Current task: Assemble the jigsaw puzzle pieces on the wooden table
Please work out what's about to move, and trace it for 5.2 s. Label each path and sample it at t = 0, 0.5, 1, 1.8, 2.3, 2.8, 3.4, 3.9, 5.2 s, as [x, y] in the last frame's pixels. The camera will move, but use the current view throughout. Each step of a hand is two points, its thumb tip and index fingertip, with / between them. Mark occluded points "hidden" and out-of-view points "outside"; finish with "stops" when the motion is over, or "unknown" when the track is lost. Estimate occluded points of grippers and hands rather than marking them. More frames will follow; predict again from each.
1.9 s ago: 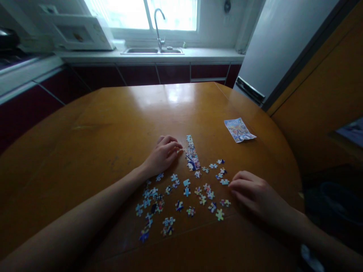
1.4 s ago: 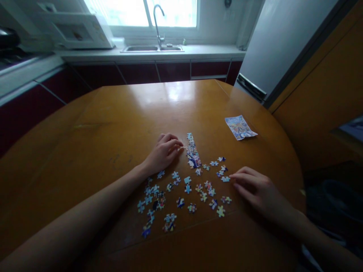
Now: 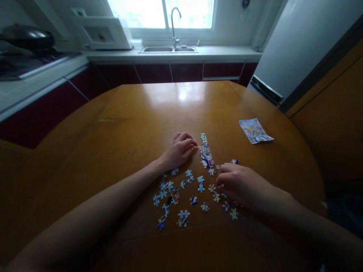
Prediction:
yellowish multicolored puzzle piece: [217, 197] [217, 197] [215, 177] [200, 145] stops
left hand: [196, 148]/[197, 147] [195, 147]/[197, 147] [195, 147]/[197, 147] [194, 147]/[197, 147] [193, 148]/[198, 146] [192, 149]/[200, 147] [192, 147]/[199, 144] [192, 148]/[197, 146] [188, 143]/[197, 138]
right hand: [221, 187]/[221, 192] [223, 200]/[224, 199] [219, 178]/[219, 180] [203, 144]/[202, 145] [205, 141]/[202, 143] [210, 144]/[202, 147] [212, 141]/[204, 142] [212, 142]/[203, 144] [208, 144]/[201, 145]

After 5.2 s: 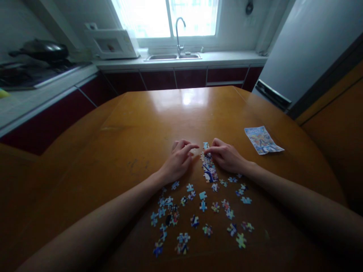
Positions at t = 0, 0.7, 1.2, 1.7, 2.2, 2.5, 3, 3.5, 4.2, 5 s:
left hand: [191, 154]/[200, 148] [194, 156]/[198, 156] [194, 156]/[197, 156] [193, 155]/[197, 156] [191, 154]/[196, 154] [188, 154]/[195, 154] [188, 155]/[195, 153] [189, 154]/[195, 154] [181, 149]/[189, 147] [181, 149]/[189, 147]
right hand: [212, 154]/[204, 155] [220, 143]/[213, 144] [221, 143]/[215, 144] [221, 143]/[214, 144] [222, 143]/[215, 144] [222, 143]/[215, 144] [222, 143]/[215, 144] [222, 143]/[215, 144] [222, 145]/[215, 146] [231, 156]/[227, 153]

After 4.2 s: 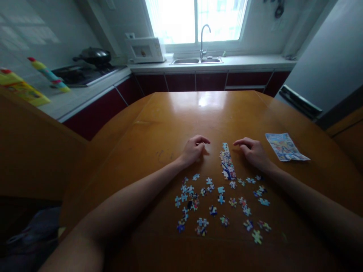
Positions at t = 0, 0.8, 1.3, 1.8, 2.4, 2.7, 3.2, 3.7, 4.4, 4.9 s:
right hand: [241, 146]/[234, 146] [253, 155]/[248, 153] [251, 159]/[249, 159] [258, 155]/[255, 155] [259, 165]/[254, 166] [262, 170]/[255, 172] [264, 176]/[260, 177] [261, 175]/[262, 177] [256, 169]/[256, 171] [237, 187]/[237, 192]

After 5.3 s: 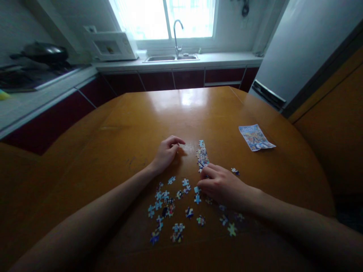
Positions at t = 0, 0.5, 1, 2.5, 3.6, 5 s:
left hand: [178, 146]/[184, 145] [178, 147]/[184, 145] [178, 148]/[185, 146] [178, 148]/[185, 146] [178, 148]/[185, 145] [146, 220]/[151, 216]
right hand: [202, 189]/[204, 192] [200, 188]/[203, 190] [203, 187]/[205, 191] [220, 152]/[219, 155] [221, 153]/[219, 156] [218, 160]/[218, 163]

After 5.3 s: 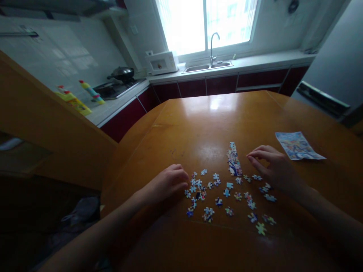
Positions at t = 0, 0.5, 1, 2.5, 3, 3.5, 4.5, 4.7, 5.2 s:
light blue puzzle piece: [209, 211] [209, 211] [209, 211] [209, 211] [209, 211] [209, 211] [209, 211] [210, 211] [211, 180]
left hand: [188, 184]/[188, 184] [203, 172]/[203, 171] [203, 170]/[205, 169] [196, 172]/[205, 167] [194, 176]/[197, 175] [194, 179]/[195, 178] [206, 210]/[211, 209] [209, 210]/[217, 215] [212, 178]/[212, 180]
right hand: [250, 158]/[249, 161] [258, 150]/[256, 153] [267, 146]/[265, 149] [260, 154]/[260, 158] [261, 154]/[261, 158] [260, 154]/[260, 158] [259, 154]/[260, 158] [259, 155]/[259, 158] [255, 154]/[254, 159]

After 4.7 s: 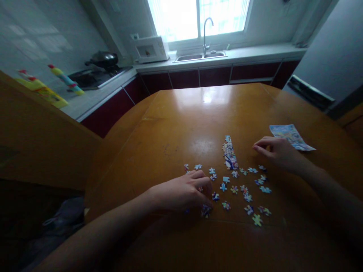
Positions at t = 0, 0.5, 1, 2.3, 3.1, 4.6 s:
light blue puzzle piece: [206, 207] [208, 176] [225, 140] stops
left hand: [206, 207]/[214, 211] [209, 174]/[209, 176] [226, 137]/[226, 141] [220, 143]/[225, 144] [216, 142]/[221, 143] [209, 135]/[216, 134]
right hand: [254, 148]/[255, 152] [251, 148]/[249, 152] [249, 147]/[248, 151] [248, 147]/[239, 146] [233, 138]/[226, 142] [243, 131]/[236, 134]

